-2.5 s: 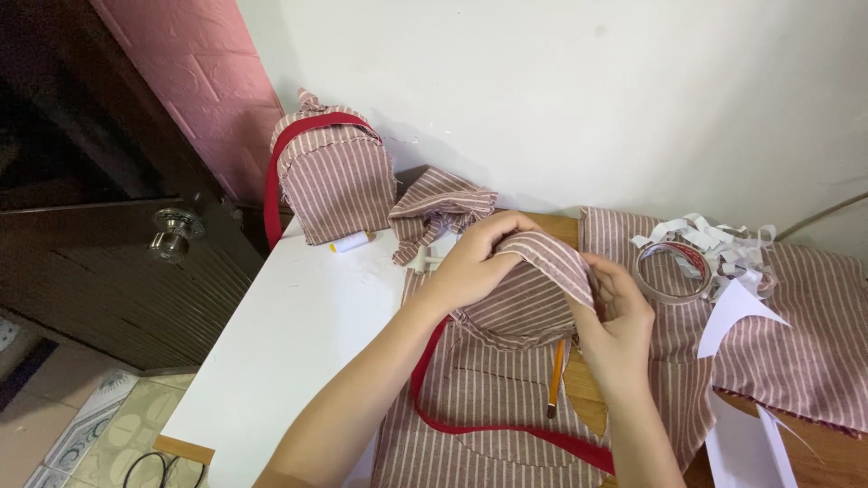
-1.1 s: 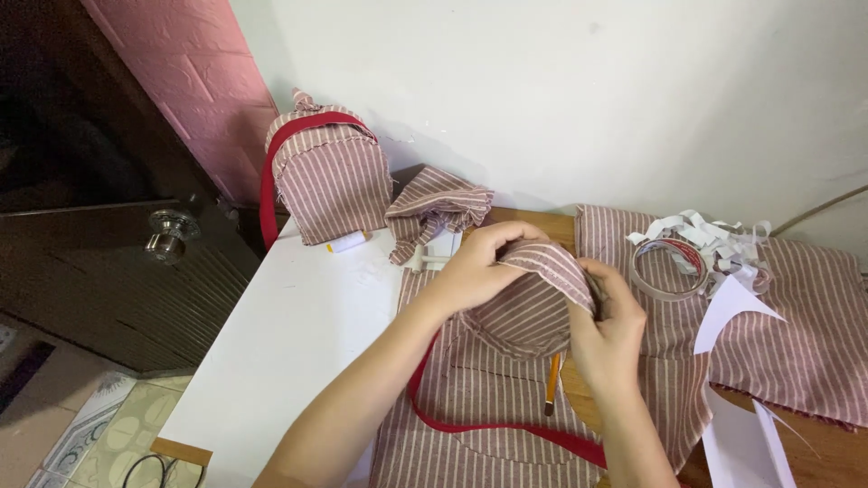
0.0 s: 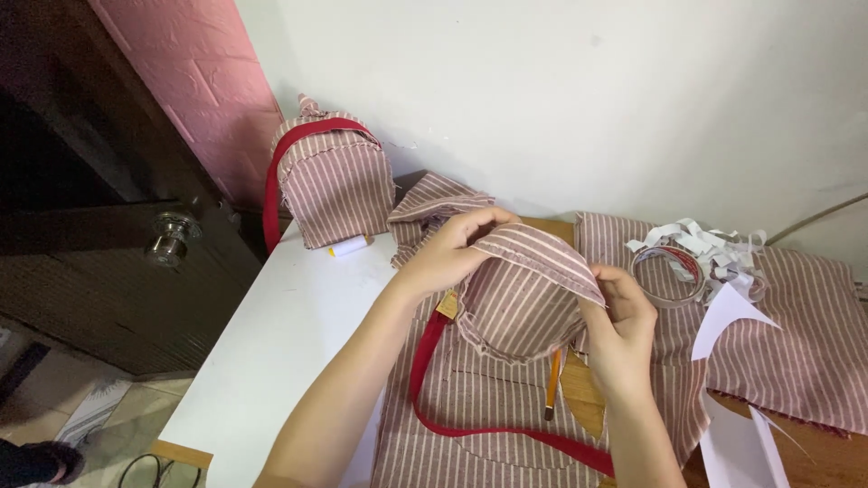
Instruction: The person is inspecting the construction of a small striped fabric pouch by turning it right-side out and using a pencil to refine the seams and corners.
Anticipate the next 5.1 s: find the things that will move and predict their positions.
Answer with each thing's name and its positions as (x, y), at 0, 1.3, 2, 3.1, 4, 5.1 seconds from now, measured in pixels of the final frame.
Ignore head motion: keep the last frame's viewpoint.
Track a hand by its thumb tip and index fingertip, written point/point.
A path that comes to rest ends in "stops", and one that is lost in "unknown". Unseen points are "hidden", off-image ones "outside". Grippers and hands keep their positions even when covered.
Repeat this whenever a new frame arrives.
small striped fabric pouch: (526, 291) (536, 297) (539, 299) (543, 303) stops
left hand: (512, 245)/(525, 227) (516, 265)/(541, 239) (530, 266)/(537, 240) (540, 259)/(547, 238) (528, 267)/(541, 251) (527, 257)/(537, 253)
right hand: (578, 293)/(582, 272) (566, 298)/(577, 266) (588, 318)/(579, 277) (591, 304)/(588, 271) (599, 319)/(586, 264) (602, 292)/(592, 268)

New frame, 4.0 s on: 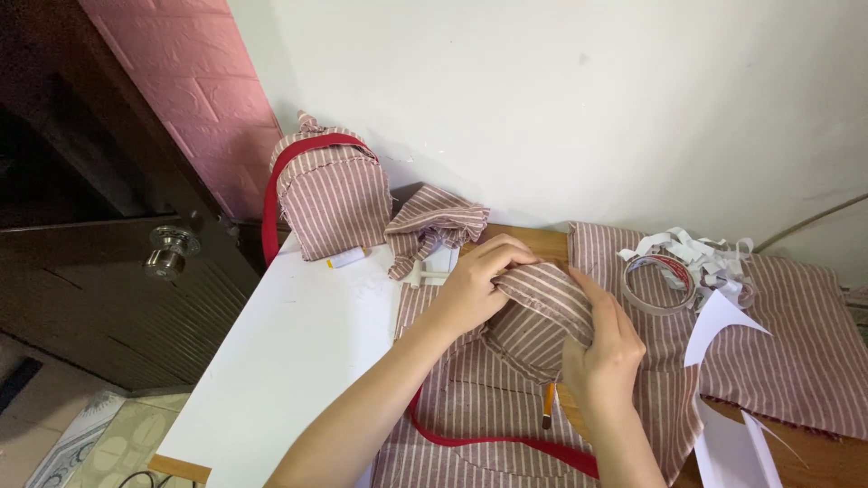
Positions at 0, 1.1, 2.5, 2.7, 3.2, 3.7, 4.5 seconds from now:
small striped fabric pouch: (538, 319) (541, 315) (537, 313) (535, 311) (536, 321) (500, 309) (497, 327)
left hand: (524, 278)/(535, 262) (522, 268)/(532, 264) (526, 276)/(541, 261) (533, 280)/(552, 258) (538, 289)/(555, 274) (477, 289)/(489, 267) (479, 315)/(487, 300)
right hand: (593, 328)/(579, 274) (596, 301)/(586, 279) (582, 296)/(583, 280) (580, 294)/(580, 278) (579, 303)/(578, 288) (549, 312)/(552, 282) (535, 328)/(526, 302)

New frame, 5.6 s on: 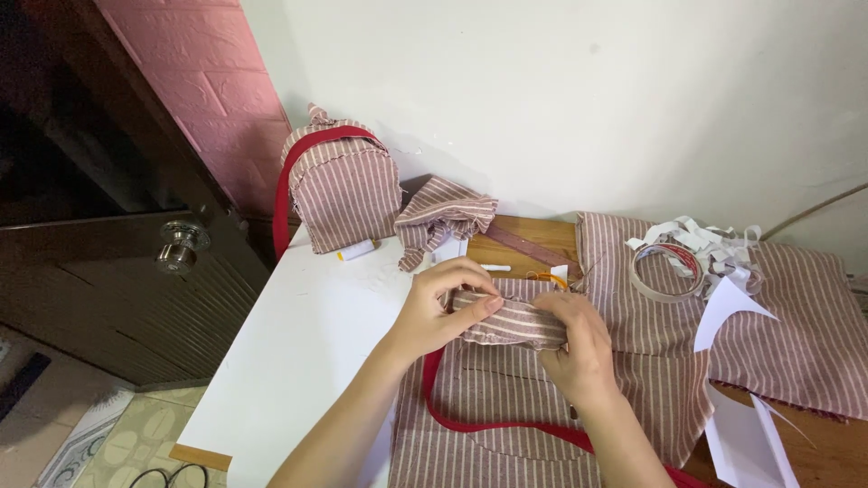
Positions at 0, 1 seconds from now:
right hand: (550, 320)/(539, 302) (524, 346)/(521, 303)

